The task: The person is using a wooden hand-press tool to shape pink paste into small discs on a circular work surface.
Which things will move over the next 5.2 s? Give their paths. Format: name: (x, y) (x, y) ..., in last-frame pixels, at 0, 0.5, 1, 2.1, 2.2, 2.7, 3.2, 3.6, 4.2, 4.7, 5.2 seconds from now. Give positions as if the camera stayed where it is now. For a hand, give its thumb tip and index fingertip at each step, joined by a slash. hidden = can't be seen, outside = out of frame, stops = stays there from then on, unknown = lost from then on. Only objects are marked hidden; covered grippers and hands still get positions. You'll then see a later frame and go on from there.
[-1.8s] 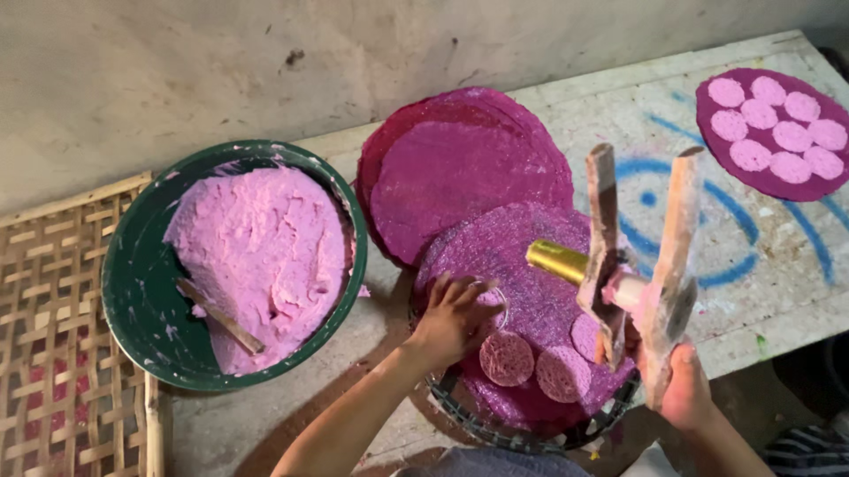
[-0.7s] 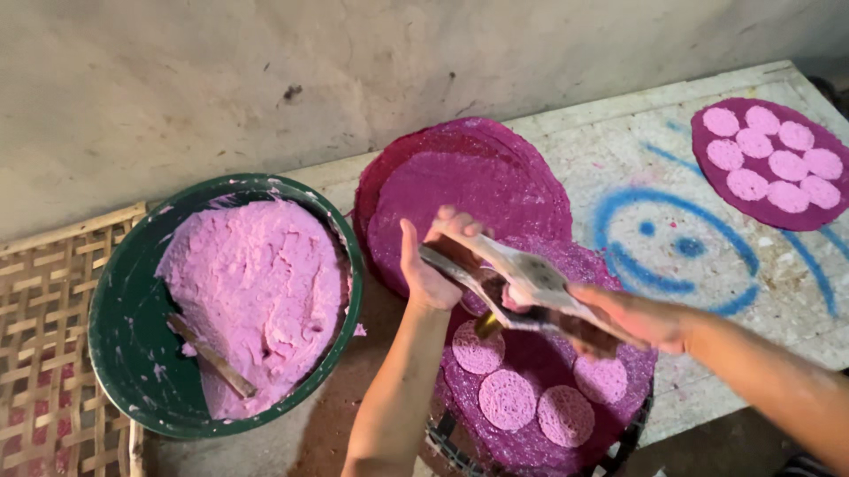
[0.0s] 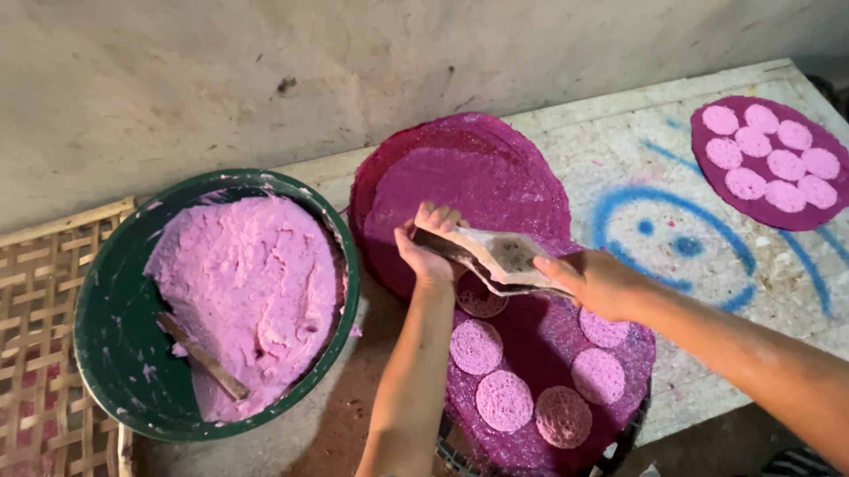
wooden hand press with brass nozzle: (504, 262) (498, 272) (498, 257) (661, 312) (679, 321) (696, 368) outside outside (210, 475) (184, 428) (86, 341)
white ring mold: (482, 293) (482, 293) (482, 293) (493, 290) (495, 293) (557, 365) (529, 358) stops
wooden spatula stick: (203, 356) (203, 356) (203, 356) (203, 356) (203, 356) (203, 356) (203, 356) (203, 356) (203, 356) (203, 356) (193, 328)
left hand: (404, 221)/(424, 220) (401, 225)/(422, 220) (404, 209)/(426, 205) (507, 317)/(473, 254) (512, 319)/(470, 252) (583, 392)/(581, 304) outside outside outside outside/(187, 471) (131, 350)/(114, 338)
right hand: (540, 263)/(569, 300) (536, 271)/(556, 314) (538, 256)/(556, 294) (713, 365)/(639, 357) (727, 378)/(651, 367) (708, 442)/(678, 448) outside outside outside (258, 446)/(177, 464) (223, 336)/(226, 317)

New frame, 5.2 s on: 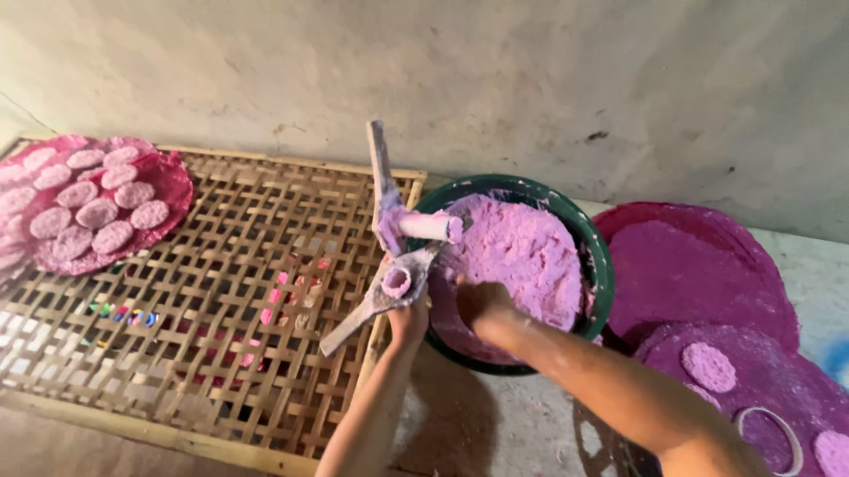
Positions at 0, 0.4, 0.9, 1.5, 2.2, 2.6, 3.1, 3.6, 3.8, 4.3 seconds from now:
wooden hand press with brass nozzle: (395, 254) (376, 260) (385, 247) (469, 274) (475, 287) (456, 293) (432, 277) (425, 252) (438, 252) (448, 246)
wooden spatula stick: (454, 278) (446, 232) (463, 313) (570, 304) (507, 307) (529, 295) (509, 311) (495, 317) (496, 303) (516, 268)
left hand: (420, 274)/(411, 260) (410, 286)/(402, 274) (412, 264)/(402, 253) (486, 302)/(467, 255) (489, 308)/(477, 275) (460, 319)/(448, 260) (449, 291)/(449, 284) (441, 286)/(402, 228) (455, 281)/(438, 248) (454, 285)/(453, 272)
right hand: (465, 294)/(466, 281) (462, 237)/(469, 245) (501, 324)/(467, 316) (605, 321)/(579, 295) (529, 325)/(540, 327) (637, 328)/(593, 300) (583, 331)/(542, 313) (527, 357)/(509, 343) (520, 339)/(505, 311) (540, 286)/(551, 237)

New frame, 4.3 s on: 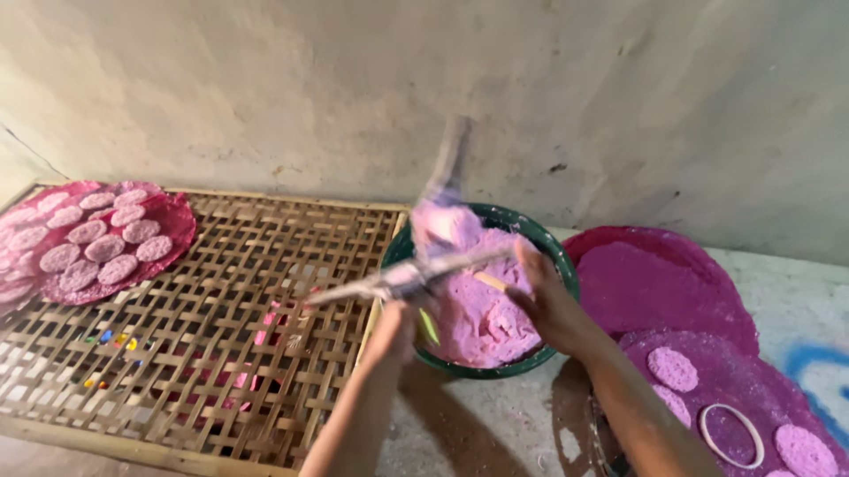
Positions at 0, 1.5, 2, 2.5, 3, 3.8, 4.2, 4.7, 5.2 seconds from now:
wooden hand press with brass nozzle: (424, 258) outside (824, 459) (820, 432) (756, 411) (751, 408) (766, 402) (779, 404) outside
white ring mold: (731, 436) (753, 439) (720, 431) (720, 431) (720, 431) (720, 431) (720, 431) (720, 431) (723, 441)
left hand: (432, 293)/(431, 282) (723, 431)/(736, 408) (732, 358)/(756, 350) (715, 342)/(732, 334) (651, 317)/(664, 321) (663, 308)/(680, 318) (672, 304)/(702, 318) (673, 296)/(720, 311) (733, 473)/(758, 452)
right hand: (507, 291)/(514, 247) outside outside outside (825, 442)/outside (807, 441)/outside (834, 445)/outside outside/(789, 466) outside

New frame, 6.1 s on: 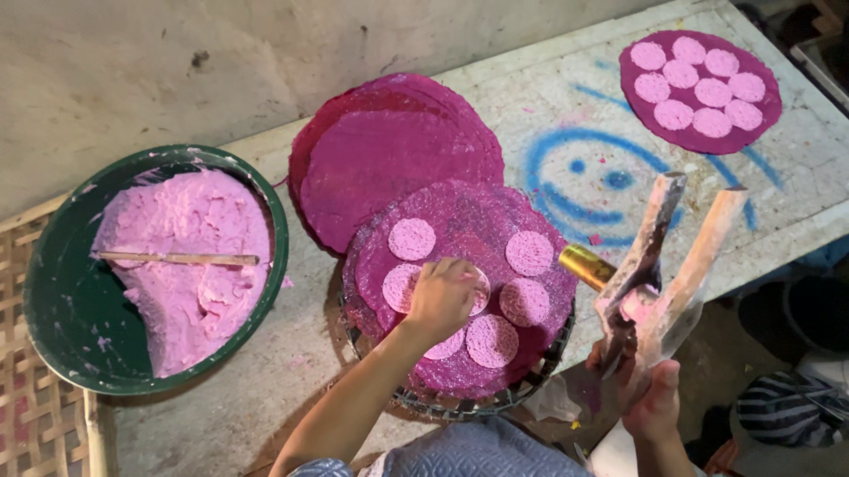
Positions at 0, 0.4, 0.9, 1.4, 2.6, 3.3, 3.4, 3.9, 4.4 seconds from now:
wooden hand press with brass nozzle: (642, 302) (635, 301) (639, 300) (624, 296) (579, 292) (411, 269) (415, 275) (411, 251) (421, 251)
white ring mold: (464, 290) (464, 291) (468, 223) (468, 223) (418, 281) (408, 289) stops
black plastic basket: (455, 314) (455, 314) (460, 316) (462, 279) stops
left hand: (470, 295)/(474, 290) (466, 321)/(459, 250) (446, 228)/(427, 178) (377, 316)/(351, 294) (403, 260)/(389, 250) (294, 229)/(322, 235) (304, 235)/(327, 242) (309, 212)/(330, 219) (321, 213)/(338, 222)
right hand: (682, 370)/(612, 333) (673, 365)/(600, 341) (672, 367)/(612, 336) (661, 354)/(597, 327) (622, 345)/(560, 341) (445, 264)/(470, 296) (449, 268)/(472, 298) (444, 252)/(460, 272) (456, 249)/(483, 273)

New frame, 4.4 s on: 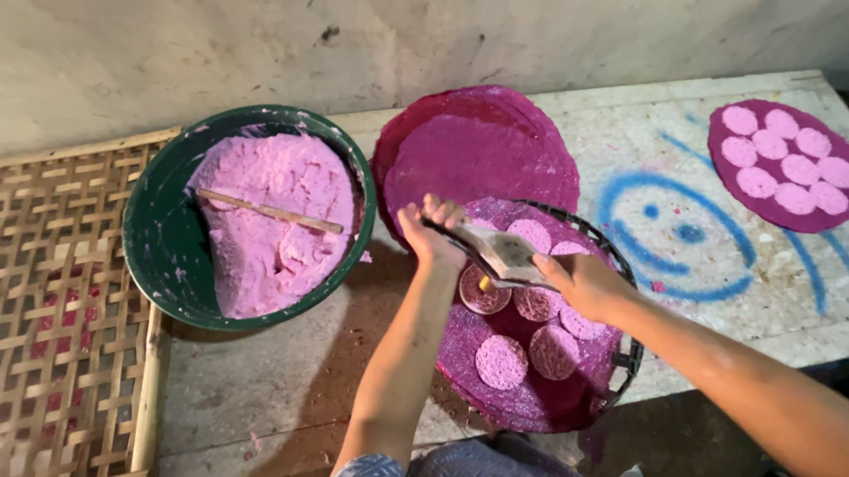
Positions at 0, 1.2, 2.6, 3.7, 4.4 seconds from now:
wooden hand press with brass nozzle: (501, 257) (646, 285) (247, 413) (102, 269) (98, 254)
white ring mold: (486, 290) (473, 287) (452, 326) stops
wooden spatula stick: (269, 212) (269, 212) (269, 212) (262, 232) (281, 282)
left hand: (413, 201)/(427, 212) (475, 324)/(452, 257) (220, 415)/(243, 401) (145, 303)/(135, 287) (132, 263)/(115, 251)
right hand: (538, 263)/(555, 292) (685, 345)/(622, 334) (395, 362)/(397, 354) (301, 226)/(295, 221) (328, 285)/(314, 273)

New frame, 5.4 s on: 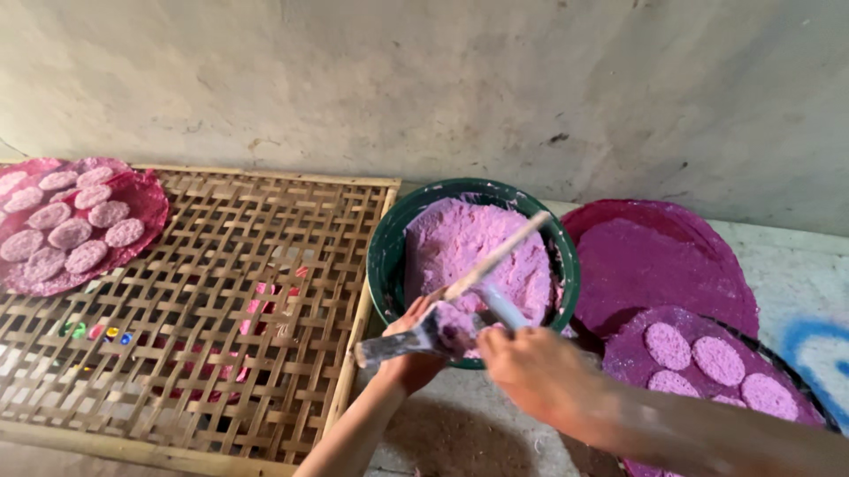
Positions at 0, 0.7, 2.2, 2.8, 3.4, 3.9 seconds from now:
wooden hand press with brass nozzle: (444, 315) (426, 263) (727, 436) (717, 424) (701, 414) (676, 399)
wooden spatula stick: (475, 334) (484, 302) (492, 276) stops
left hand: (452, 327)/(450, 293) (439, 294)/(423, 264) outside/(764, 447) (611, 331)/(633, 336) (591, 331)/(608, 337) (578, 311)/(598, 323)
right hand: (505, 345)/(496, 330) (508, 332)/(497, 312) outside/(769, 413) (791, 451)/(754, 475) (756, 442)/outside (724, 432)/(725, 474)

